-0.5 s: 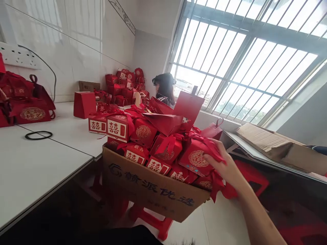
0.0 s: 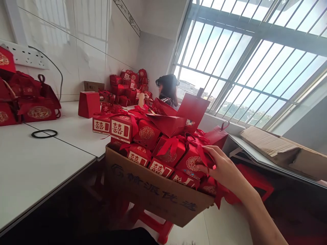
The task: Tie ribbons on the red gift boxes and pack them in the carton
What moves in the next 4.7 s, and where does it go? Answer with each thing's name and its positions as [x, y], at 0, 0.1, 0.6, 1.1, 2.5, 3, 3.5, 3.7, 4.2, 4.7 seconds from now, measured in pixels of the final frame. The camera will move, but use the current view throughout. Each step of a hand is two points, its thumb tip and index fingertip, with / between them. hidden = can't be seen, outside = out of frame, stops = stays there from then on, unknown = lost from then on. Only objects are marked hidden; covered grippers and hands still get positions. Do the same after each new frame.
red gift box with cream double-happiness label: [103, 124] [103, 124] [103, 124] [103, 124] outside outside outside outside outside outside
right hand: [198, 161]/[201, 146] [202, 160]/[209, 141] [53, 202]/[46, 205] [85, 126]/[95, 118] outside outside outside outside outside outside

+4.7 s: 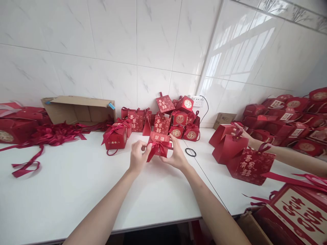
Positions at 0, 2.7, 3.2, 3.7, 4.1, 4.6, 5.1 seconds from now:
red triangular gift bag with window: [228, 149] [228, 149] [228, 149] [228, 149] [228, 149] [220, 153] hidden

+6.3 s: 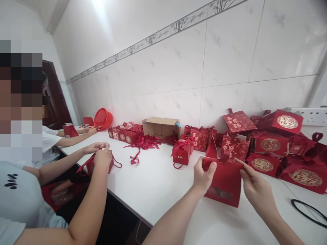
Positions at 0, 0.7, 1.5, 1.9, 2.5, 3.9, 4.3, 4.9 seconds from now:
red triangular gift bag with window: [223, 181] [228, 183] [225, 180] [235, 183] [230, 181] [236, 187] stops
left hand: [214, 162]/[212, 166] [218, 163]/[217, 165] [227, 167]/[217, 167] [223, 167]/[215, 167] [218, 166]/[215, 163] [226, 167]/[221, 165] stops
right hand: [241, 170]/[235, 161] [234, 168]/[235, 165] unknown

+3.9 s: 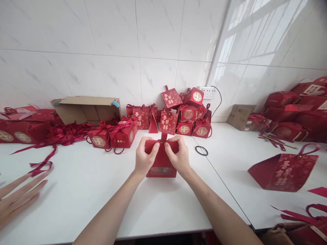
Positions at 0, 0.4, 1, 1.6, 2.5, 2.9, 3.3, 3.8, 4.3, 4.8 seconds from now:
red triangular gift bag with window: [162, 159] [162, 159] [162, 159] [162, 159] [165, 152] [83, 146] [74, 151] stops
red hexagonal gift box with bow and cord handle: [122, 135] [122, 135] [122, 135] [122, 135] [122, 135] [122, 135] [122, 135] [123, 136] [138, 142] [163, 155]
left hand: [157, 143]/[154, 143] [158, 142]/[154, 143] [158, 142]/[154, 142] [155, 142]/[153, 141] [164, 165]/[156, 148] [93, 155]/[81, 150] [85, 158]/[49, 155] [128, 137]/[114, 129] [138, 146]/[128, 133] [149, 139]/[150, 139]
right hand: [167, 143]/[169, 143] [168, 142]/[170, 143] [167, 142]/[170, 143] [167, 142]/[169, 143] [167, 146]/[168, 148] [171, 141]/[165, 150] [167, 141]/[162, 153] [166, 142]/[161, 154] [163, 143]/[161, 152] [184, 132]/[175, 138]

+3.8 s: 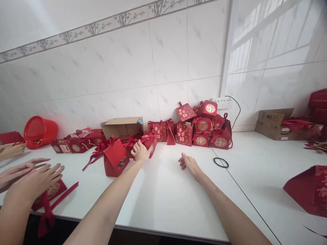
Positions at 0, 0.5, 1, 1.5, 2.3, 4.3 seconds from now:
red hexagonal gift box with bow and cord handle: [147, 146] [158, 151] [180, 162] [178, 163] [175, 161] [173, 165]
left hand: [150, 147]/[140, 140] [159, 155]/[150, 144] [166, 148]/[168, 148] [172, 157]/[171, 148] [169, 154]/[167, 153] [170, 149]/[170, 150]
right hand: [181, 151]/[179, 162] [179, 152]/[178, 160] [197, 142]/[190, 148] [185, 147]/[185, 151] [181, 150]/[184, 154] [182, 150]/[183, 152]

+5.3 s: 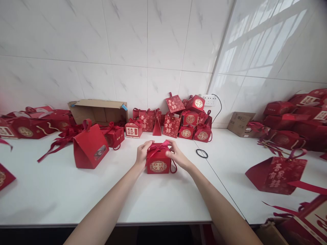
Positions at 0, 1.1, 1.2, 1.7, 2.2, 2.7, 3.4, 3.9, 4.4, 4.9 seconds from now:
red hexagonal gift box with bow and cord handle: [158, 159] [160, 148] [160, 148] [158, 146] [155, 145] [158, 146] stops
left hand: [154, 141]/[153, 146] [157, 144]/[151, 138] [156, 144]/[151, 138] [154, 143]/[148, 139] unknown
right hand: [164, 151]/[165, 141] [167, 158]/[166, 135] [168, 158]/[166, 135] [157, 153]/[159, 166] [164, 152]/[163, 155] [156, 159]/[152, 163] [155, 163]/[151, 169] [171, 142]/[170, 143] [169, 143]/[172, 151] [169, 154]/[172, 160]

